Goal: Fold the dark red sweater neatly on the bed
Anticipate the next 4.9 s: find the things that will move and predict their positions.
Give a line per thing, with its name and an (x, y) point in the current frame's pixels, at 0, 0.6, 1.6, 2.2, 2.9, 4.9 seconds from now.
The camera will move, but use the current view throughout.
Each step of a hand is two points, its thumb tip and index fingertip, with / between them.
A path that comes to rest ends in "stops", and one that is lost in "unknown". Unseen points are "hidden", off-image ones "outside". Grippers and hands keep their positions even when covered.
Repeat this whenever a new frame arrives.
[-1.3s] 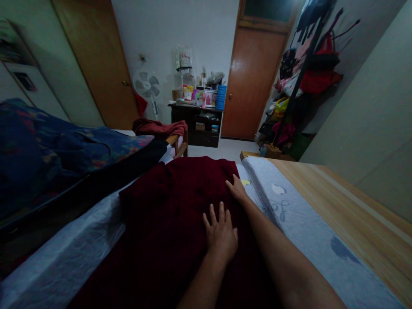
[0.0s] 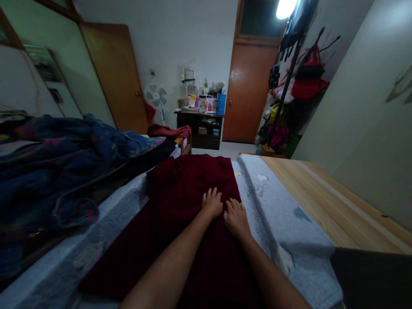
left hand: (221, 204)/(221, 194) (154, 239)/(171, 208) (168, 247)/(185, 217) (190, 251)/(182, 218) (182, 231)/(184, 229) (197, 198)/(192, 198)
right hand: (226, 212)/(226, 201) (226, 212)/(226, 202) (214, 221)/(213, 208) stops

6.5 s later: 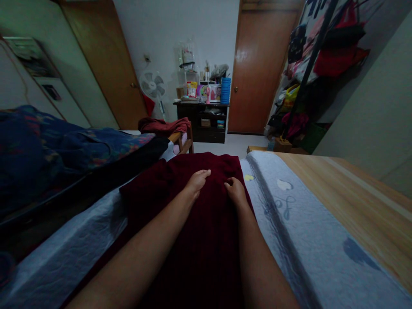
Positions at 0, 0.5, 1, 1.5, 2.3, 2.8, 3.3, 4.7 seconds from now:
dark red sweater: (190, 221) (190, 224) (190, 223) (190, 222) (190, 224) (190, 223) (190, 223) (180, 255)
left hand: (213, 170)/(211, 174) (202, 213)/(192, 205) (194, 195)/(195, 195) (189, 185)/(197, 187) (215, 213)/(213, 216) (201, 212)/(199, 198) (199, 204)/(199, 195) (184, 270)/(187, 235)
right hand: (226, 183)/(226, 180) (231, 187)/(224, 179) (231, 187)/(225, 179) (231, 187)/(225, 182) (229, 179)/(232, 186) (234, 182)/(232, 184) (234, 178)/(231, 183) (227, 215)/(230, 204)

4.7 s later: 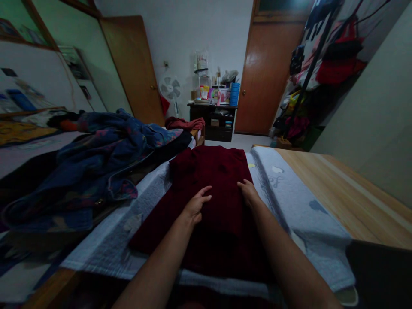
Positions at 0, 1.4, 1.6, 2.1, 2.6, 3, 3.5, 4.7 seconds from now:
dark red sweater: (207, 199) (207, 200) (208, 199) (208, 200) (207, 198) (209, 195) (207, 192) (206, 187)
left hand: (213, 198)/(212, 187) (230, 236)/(231, 222) (232, 232)/(234, 222) (240, 233)/(245, 232) (237, 186)/(238, 180) (238, 177)/(238, 169) (242, 181)/(239, 169) unknown
right hand: (235, 181)/(237, 177) (253, 220)/(253, 206) (253, 218)/(251, 207) (238, 202)/(236, 192) (237, 203)/(236, 193) (242, 201)/(238, 195) (242, 161)/(242, 163) (243, 161)/(242, 161)

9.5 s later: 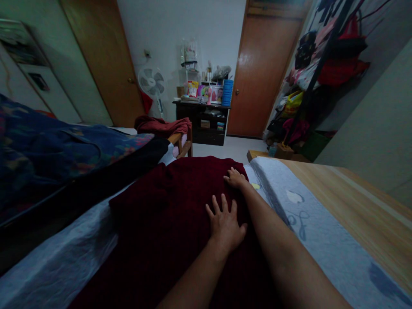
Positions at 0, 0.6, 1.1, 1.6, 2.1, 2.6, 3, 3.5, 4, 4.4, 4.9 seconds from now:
right hand: (224, 177)/(227, 171) (225, 177)/(229, 169) (224, 176)/(230, 169) (224, 176)/(230, 168) (224, 176)/(232, 168) (224, 176)/(232, 168) (225, 175)/(232, 167) (225, 175)/(232, 167) (224, 176)/(231, 168) (225, 176)/(232, 167) (242, 160)/(240, 161)

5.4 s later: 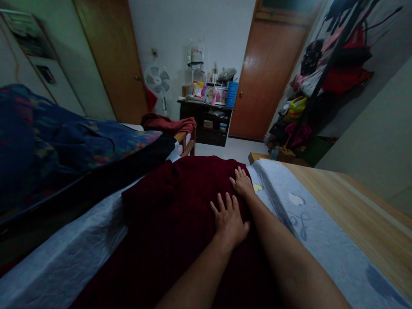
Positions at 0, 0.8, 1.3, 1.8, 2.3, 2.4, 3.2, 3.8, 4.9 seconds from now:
dark red sweater: (191, 231) (190, 231) (190, 230) (189, 228) (189, 229) (189, 230) (188, 231) (190, 240) (191, 262)
left hand: (249, 222)/(234, 196) (248, 222)/(235, 197) (244, 209)/(230, 194) (238, 209)/(226, 192) (238, 210)/(227, 193) (238, 210)/(227, 193) (237, 211)/(230, 193) (236, 211)/(236, 197) (240, 233)/(240, 215)
right hand: (231, 178)/(235, 169) (230, 179)/(235, 171) (230, 180)/(234, 172) (226, 176)/(230, 168) (227, 175)/(229, 168) (229, 173)/(230, 166) (234, 191)/(237, 182) (242, 226)/(244, 209) (246, 275)/(247, 246)

